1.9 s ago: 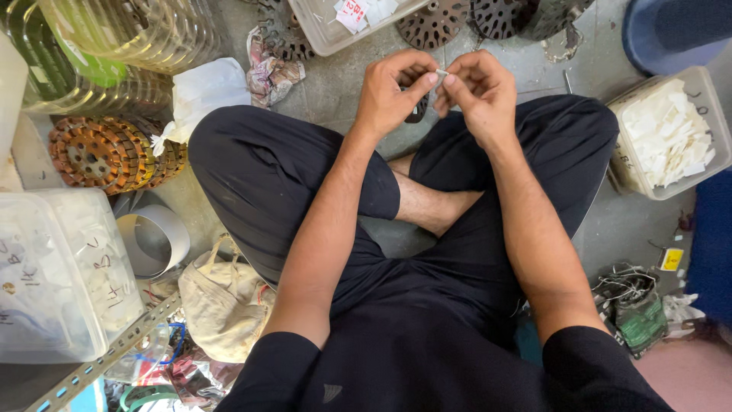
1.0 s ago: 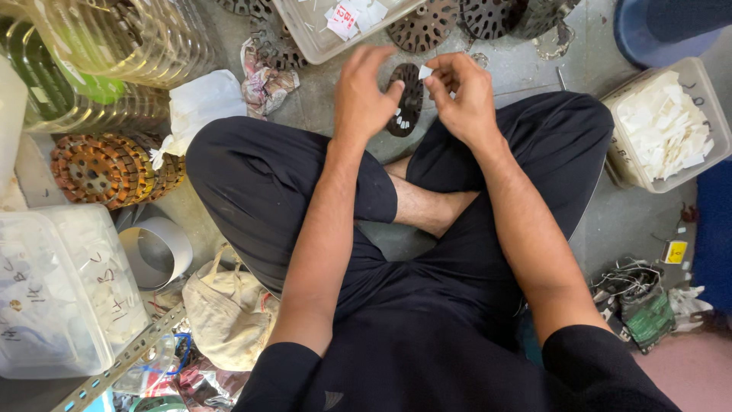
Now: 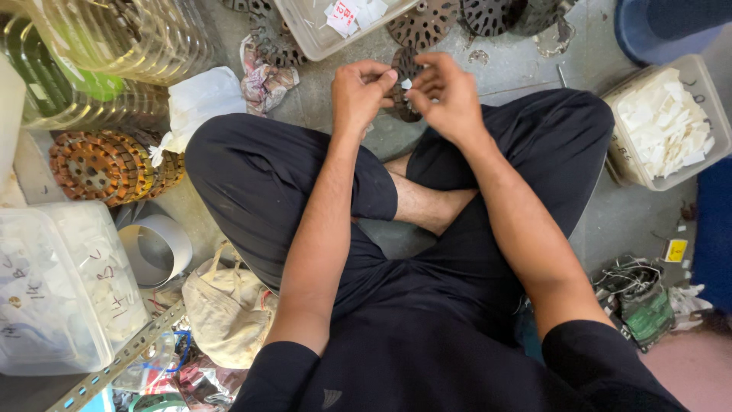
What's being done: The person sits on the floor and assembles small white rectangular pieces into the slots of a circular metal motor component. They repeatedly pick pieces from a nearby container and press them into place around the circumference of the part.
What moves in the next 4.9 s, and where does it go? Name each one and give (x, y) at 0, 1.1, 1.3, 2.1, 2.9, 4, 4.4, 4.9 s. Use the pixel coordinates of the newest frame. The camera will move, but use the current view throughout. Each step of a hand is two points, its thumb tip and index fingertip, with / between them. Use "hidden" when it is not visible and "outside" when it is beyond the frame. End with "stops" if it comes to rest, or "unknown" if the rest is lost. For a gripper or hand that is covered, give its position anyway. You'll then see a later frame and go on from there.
dark slotted circular metal stator: (406, 85) (408, 87) (408, 87) (409, 90) (412, 93) (414, 100) stops
small white insulation piece: (406, 85) (408, 101) (406, 101) hidden hidden hidden hidden hidden
left hand: (392, 72)/(394, 71) (394, 91)/(396, 76) (390, 93)/(393, 75) (400, 69)/(393, 72) (407, 74)/(403, 65) (428, 88)/(423, 81) (426, 83)/(426, 76) (422, 93)/(421, 90)
right hand: (409, 93)/(415, 63) (409, 90)/(410, 85) (409, 91)/(411, 86) (637, 139)/(652, 128) (677, 123)/(683, 110) (440, 85)/(443, 83) (441, 83)/(445, 79) (430, 92)/(432, 87)

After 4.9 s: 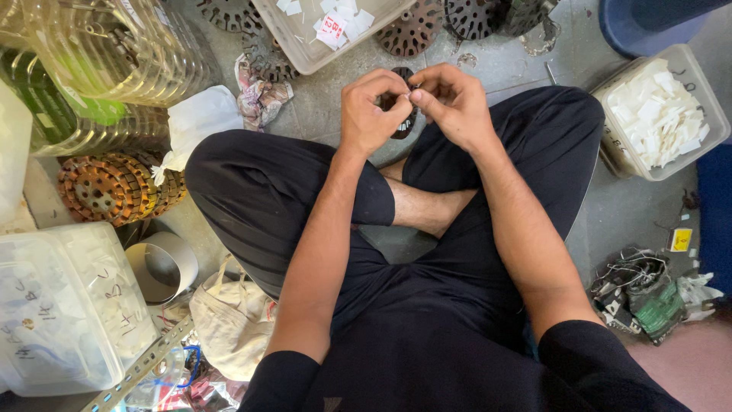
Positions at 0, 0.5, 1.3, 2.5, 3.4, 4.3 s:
small white insulation piece: (411, 94) (400, 95) (391, 95) (395, 97) hidden hidden
left hand: (405, 95)/(403, 92) (390, 79)/(379, 87) (382, 80)/(379, 86) (379, 100)/(385, 83) (397, 76)/(384, 75) (420, 99)/(418, 77)
right hand: (414, 93)/(416, 87) (404, 99)/(407, 87) (397, 99)/(400, 85) (397, 94)/(399, 88) (653, 113)/(655, 100) (581, 56)/(597, 49)

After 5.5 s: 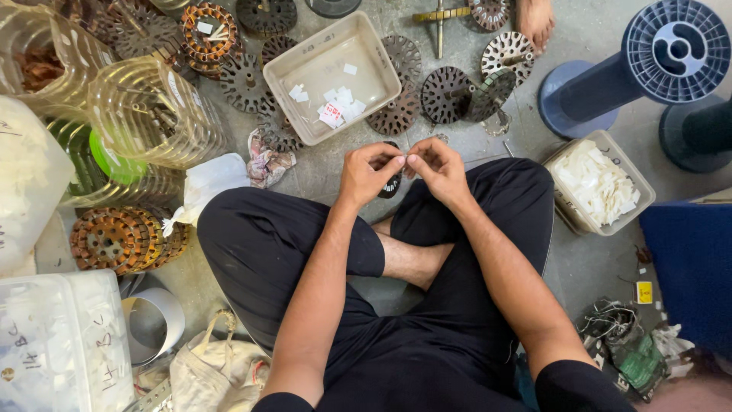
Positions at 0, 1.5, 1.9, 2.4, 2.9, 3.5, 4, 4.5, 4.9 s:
small white insulation piece: (406, 158) (384, 167) (386, 174) (385, 171) (385, 176) hidden hidden hidden hidden
left hand: (401, 159)/(401, 155) (379, 155)/(375, 161) (378, 158)/(377, 164) (378, 159)/(379, 162) (381, 164)/(379, 169) (388, 169)/(392, 155) (387, 168)/(386, 151) (389, 171)/(382, 143) (387, 165)/(378, 155)
right hand: (411, 159)/(413, 157) (387, 173)/(388, 161) (388, 171)/(388, 168) (390, 169)/(390, 166) (389, 173)/(392, 168) (404, 168)/(403, 161) (405, 174)/(401, 169) (401, 169)/(398, 164) (398, 173)/(399, 167)

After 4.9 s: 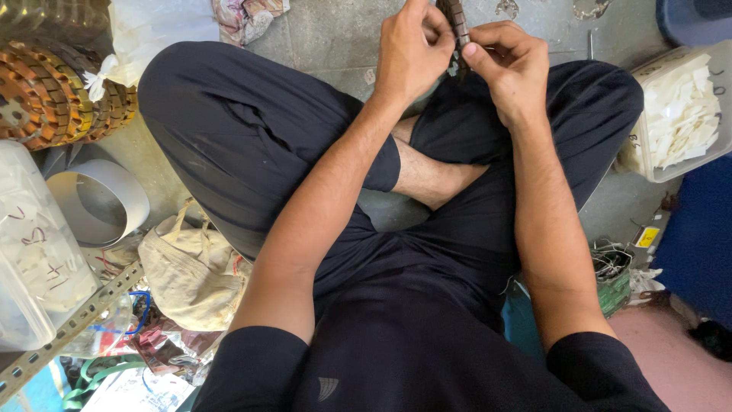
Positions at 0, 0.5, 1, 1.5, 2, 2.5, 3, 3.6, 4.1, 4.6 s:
dark slotted circular metal stator: (455, 37) (454, 40) (437, 36) (441, 25) (457, 27) (457, 27) (457, 27) (457, 27) (457, 40) (464, 39)
small white insulation piece: hidden hidden hidden hidden hidden (518, 32) (507, 33) (482, 45) (460, 29) (460, 38)
left hand: (451, 30)/(442, 9) (444, 29)/(437, 10) (414, 23)/outside outside outside (510, 43)/(518, 21) (506, 31)/(501, 28) (478, 49)/(479, 42) (460, 6)/(445, 12) (448, 14)/(449, 14)
right hand: (465, 49)/(469, 38) (464, 49)/(469, 36) (427, 56)/(446, 48) (681, 85)/(710, 72) outside (528, 34)/(530, 20) (511, 36)/(516, 32) (483, 50)/(487, 38) (465, 35)/(474, 22) (468, 41)/(473, 31)

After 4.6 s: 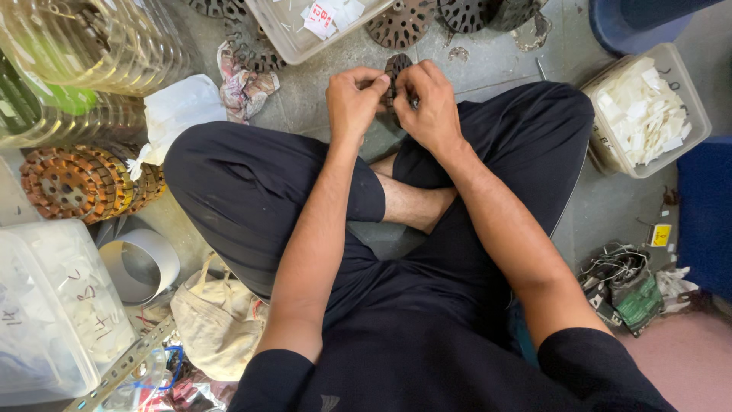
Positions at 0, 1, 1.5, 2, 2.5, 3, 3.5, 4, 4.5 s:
left hand: (385, 76)/(387, 75) (384, 98)/(388, 75) (398, 94)/(397, 69) (397, 95)/(399, 75) (380, 66)/(378, 71) (384, 66)/(381, 57) (377, 58)/(388, 48) (341, 56)/(335, 44) (422, 85)/(426, 75)
right hand: (402, 92)/(402, 85) (402, 96)/(403, 88) (419, 92)/(417, 84) (417, 94)/(418, 89) (611, 98)/(634, 76) (609, 95)/(613, 77) (640, 72)/(647, 68) (663, 61)/(666, 64) (434, 77)/(434, 73)

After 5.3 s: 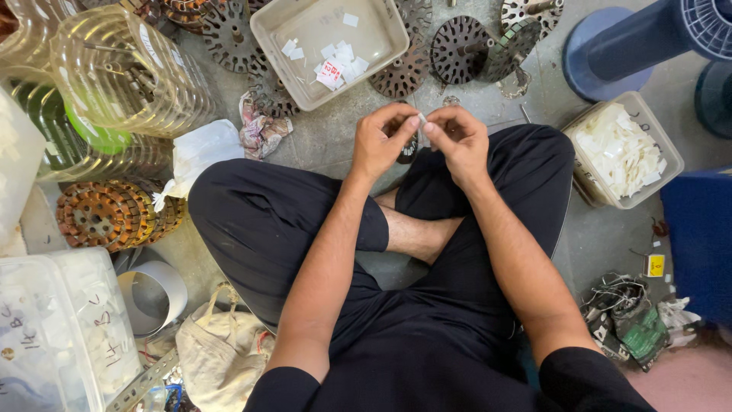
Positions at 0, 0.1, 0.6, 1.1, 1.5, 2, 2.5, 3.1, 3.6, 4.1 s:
small white insulation piece: (422, 119) (424, 120) (421, 127) (416, 131) (402, 122) (401, 129) (400, 135) (404, 140) hidden hidden
left hand: (417, 121)/(418, 117) (419, 126)/(418, 119) (417, 128)/(414, 128) (412, 132)/(408, 130) (391, 110)/(386, 112) (388, 123)/(390, 124) (389, 128)/(389, 124) (389, 141)/(390, 126) (398, 121)/(393, 122) (404, 121)/(394, 118)
right hand: (425, 127)/(430, 120) (431, 124)/(433, 119) (427, 128)/(431, 125) (422, 132)/(420, 124) (406, 128)/(408, 117) (405, 132)/(404, 126) (407, 136)/(409, 133) (405, 138)/(407, 132) (607, 134)/(627, 120) (628, 137)/(635, 131)

